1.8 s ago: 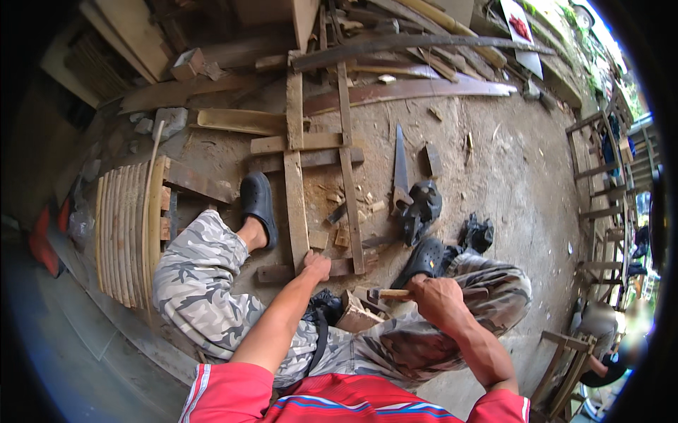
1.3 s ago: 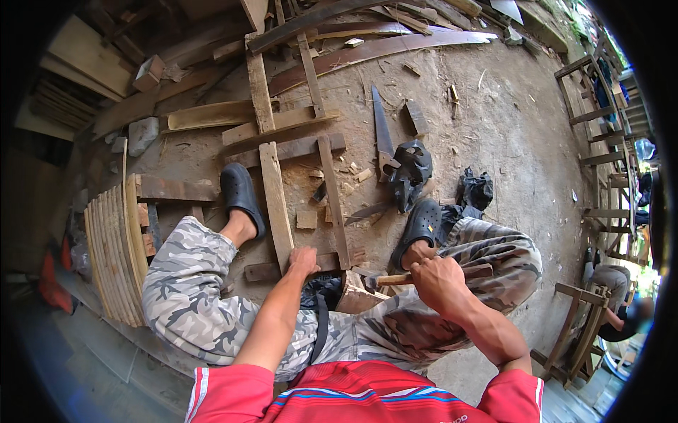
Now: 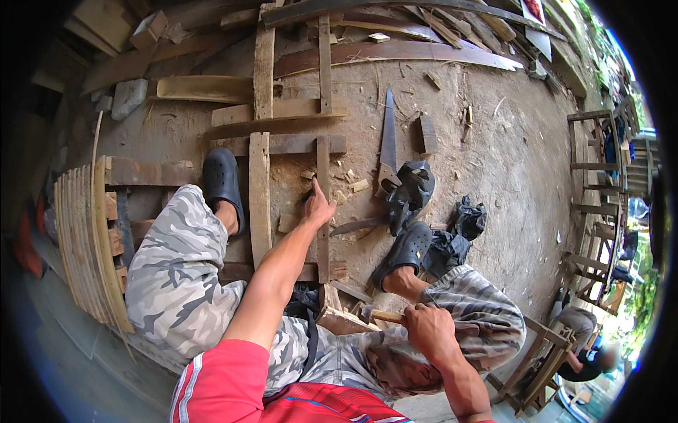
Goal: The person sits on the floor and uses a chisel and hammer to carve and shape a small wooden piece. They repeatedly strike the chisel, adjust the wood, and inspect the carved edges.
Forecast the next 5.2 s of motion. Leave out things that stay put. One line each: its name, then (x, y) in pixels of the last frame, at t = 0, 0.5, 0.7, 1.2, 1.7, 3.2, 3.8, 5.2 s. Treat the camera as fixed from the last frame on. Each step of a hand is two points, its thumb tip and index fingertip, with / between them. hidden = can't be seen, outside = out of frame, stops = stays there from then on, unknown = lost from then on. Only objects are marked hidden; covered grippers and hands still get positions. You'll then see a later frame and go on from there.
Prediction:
claw hammer with wooden handle: (392, 316) (387, 316) (391, 316) (412, 286) (412, 315) (414, 316) (394, 309) (374, 285)
small metal nail: hidden hidden hidden hidden hidden hidden (347, 171) (311, 148)
left hand: (334, 204)/(308, 178) (335, 207)/(309, 179) (331, 205)/(306, 176) (401, 202)/(404, 197) (407, 193)/(406, 191) (405, 203)/(405, 199) (352, 175)/(347, 171) (312, 147)/(310, 147)
right hand: (406, 319)/(413, 320) (403, 319)/(410, 318) (415, 318)/(416, 316) (434, 290)/(434, 286) (432, 318)/(437, 314) (433, 320)/(436, 312) (411, 311)/(414, 306) (393, 289)/(395, 288)

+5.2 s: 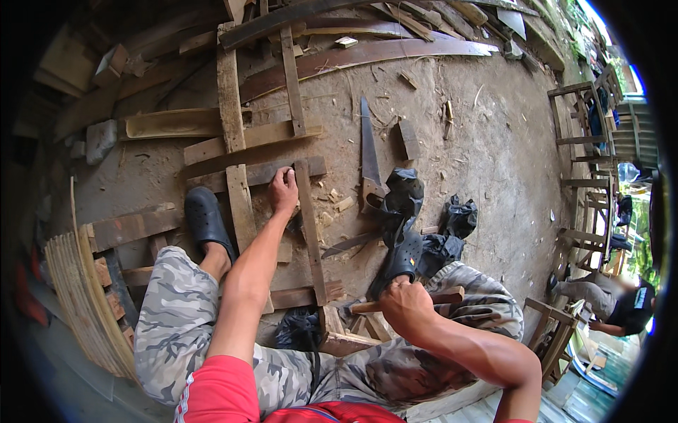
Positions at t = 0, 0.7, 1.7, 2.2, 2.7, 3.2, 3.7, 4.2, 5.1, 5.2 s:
claw hammer with wooden handle: (371, 307) (371, 307) (374, 301) (352, 191) (333, 194) (336, 193) (331, 191) (329, 188) (336, 187) (339, 186)
small metal nail: (290, 170) (298, 169) (301, 169) (306, 176) (306, 181) (307, 180) (307, 181) (307, 179) (309, 177) hidden
left hand: (291, 170)/(289, 169) (299, 170)/(298, 168) (304, 171)/(303, 169) (307, 175)/(305, 174) (308, 182)/(303, 180) (307, 183)/(304, 180) (308, 181)/(305, 179) (308, 180)/(306, 180) (308, 182)/(304, 180) (307, 182)/(300, 180)
right hand: (390, 309)/(392, 306) (392, 308)/(397, 304) (393, 300)/(396, 295) (351, 210)/(360, 212) (332, 206)/(342, 207) (333, 200)/(343, 205) (335, 203)/(342, 204) (334, 198)/(342, 200) (337, 198)/(346, 202) (338, 197)/(348, 204)

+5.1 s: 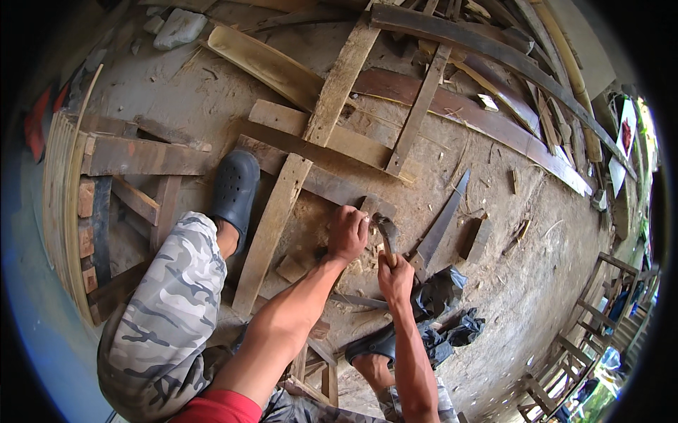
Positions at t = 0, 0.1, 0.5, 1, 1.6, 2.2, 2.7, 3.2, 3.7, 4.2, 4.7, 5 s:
claw hammer with wooden handle: (388, 243) (392, 246) (388, 250) (394, 245) (389, 225) (393, 231) (387, 239) (387, 238) (404, 238) (371, 249) (364, 253) (370, 245)
left hand: (365, 219)/(363, 215) (364, 219)/(359, 213) (354, 228)/(346, 238) (356, 228)/(346, 242) (357, 228)/(349, 241) (358, 227)/(349, 241) (358, 228)/(349, 241) (357, 227)/(348, 239) (357, 227)/(348, 241) (357, 240)/(348, 237) (355, 231)/(349, 236) (353, 234)/(348, 239)
right hand: (382, 256)/(387, 264) (385, 257)/(388, 267) (381, 258)/(386, 269) (383, 255)/(388, 261) (386, 245)/(397, 252) (388, 247)/(396, 255) (388, 254)/(395, 259) (388, 256)/(393, 260) (394, 252)/(400, 261) (382, 260)/(386, 260) stops

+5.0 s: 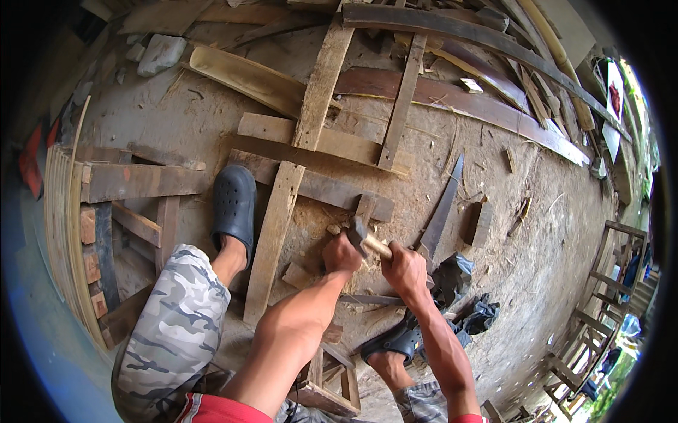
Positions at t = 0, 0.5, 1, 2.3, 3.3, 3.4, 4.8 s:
claw hammer with wooden handle: (372, 243) (369, 253) (376, 240) (366, 274) (368, 280) (366, 273) (365, 256)
left hand: (355, 234)/(350, 240) (356, 234)/(350, 238) (353, 231)/(346, 241) (353, 229)/(348, 244) (340, 233)/(343, 249) (340, 232)/(342, 249) (344, 229)/(344, 246)
right hand: (384, 256)/(390, 257) (383, 255)/(387, 254) (386, 253)/(390, 253) (376, 264)/(380, 265) (375, 261)/(380, 260) (377, 258)/(383, 258) (372, 256)/(376, 255)

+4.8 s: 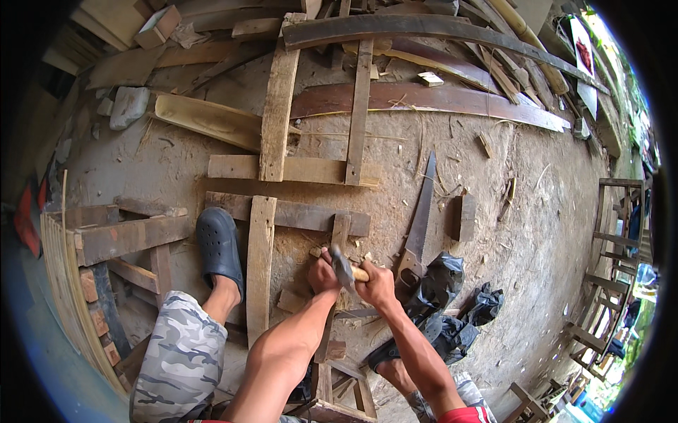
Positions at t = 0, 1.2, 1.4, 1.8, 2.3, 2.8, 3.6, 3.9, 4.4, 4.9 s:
claw hammer with wooden handle: (353, 272) (365, 262) (379, 267) (362, 256) (370, 255) (367, 240) (376, 278) (383, 266) (370, 241) (379, 274)
right hand: (359, 271)/(363, 269) (362, 263)/(365, 265) (365, 264)/(367, 265) (361, 265)/(366, 267) (365, 266)/(368, 267) (367, 259)/(372, 261) (373, 256)/(384, 264) (377, 252)/(386, 254) (384, 252)/(386, 251) (377, 253)/(383, 256)

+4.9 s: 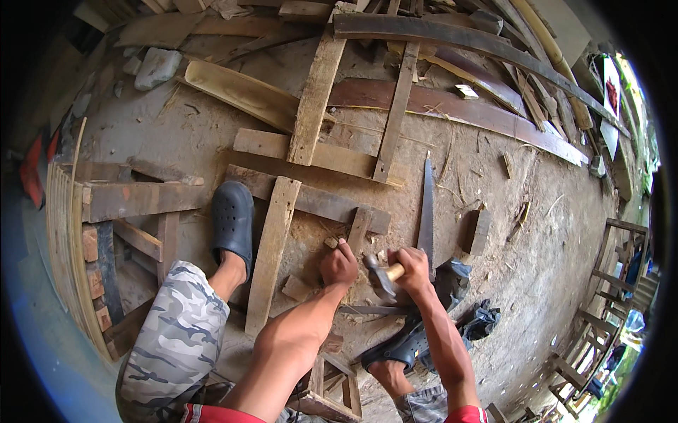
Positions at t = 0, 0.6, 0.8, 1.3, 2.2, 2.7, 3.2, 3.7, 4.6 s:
claw hammer with wooden handle: (390, 274) (394, 261) (389, 231) (388, 254) (388, 256) (378, 235) (389, 255) (393, 236) (366, 330)
left hand: (344, 241)/(345, 258) (343, 241)/(344, 259) (343, 241)/(344, 260) (343, 240)/(344, 258) (343, 240)/(344, 260) (342, 241)/(344, 260) (344, 241)/(344, 260) (344, 240)/(345, 258) (346, 267)/(333, 263)
right hand: (391, 252)/(397, 256) (395, 245)/(397, 246) (400, 241)/(403, 243) (388, 246)/(396, 248) (391, 252)/(392, 249) (393, 248)/(396, 247) (387, 249)/(391, 247) (385, 253)/(392, 258) (360, 346)/(364, 341)

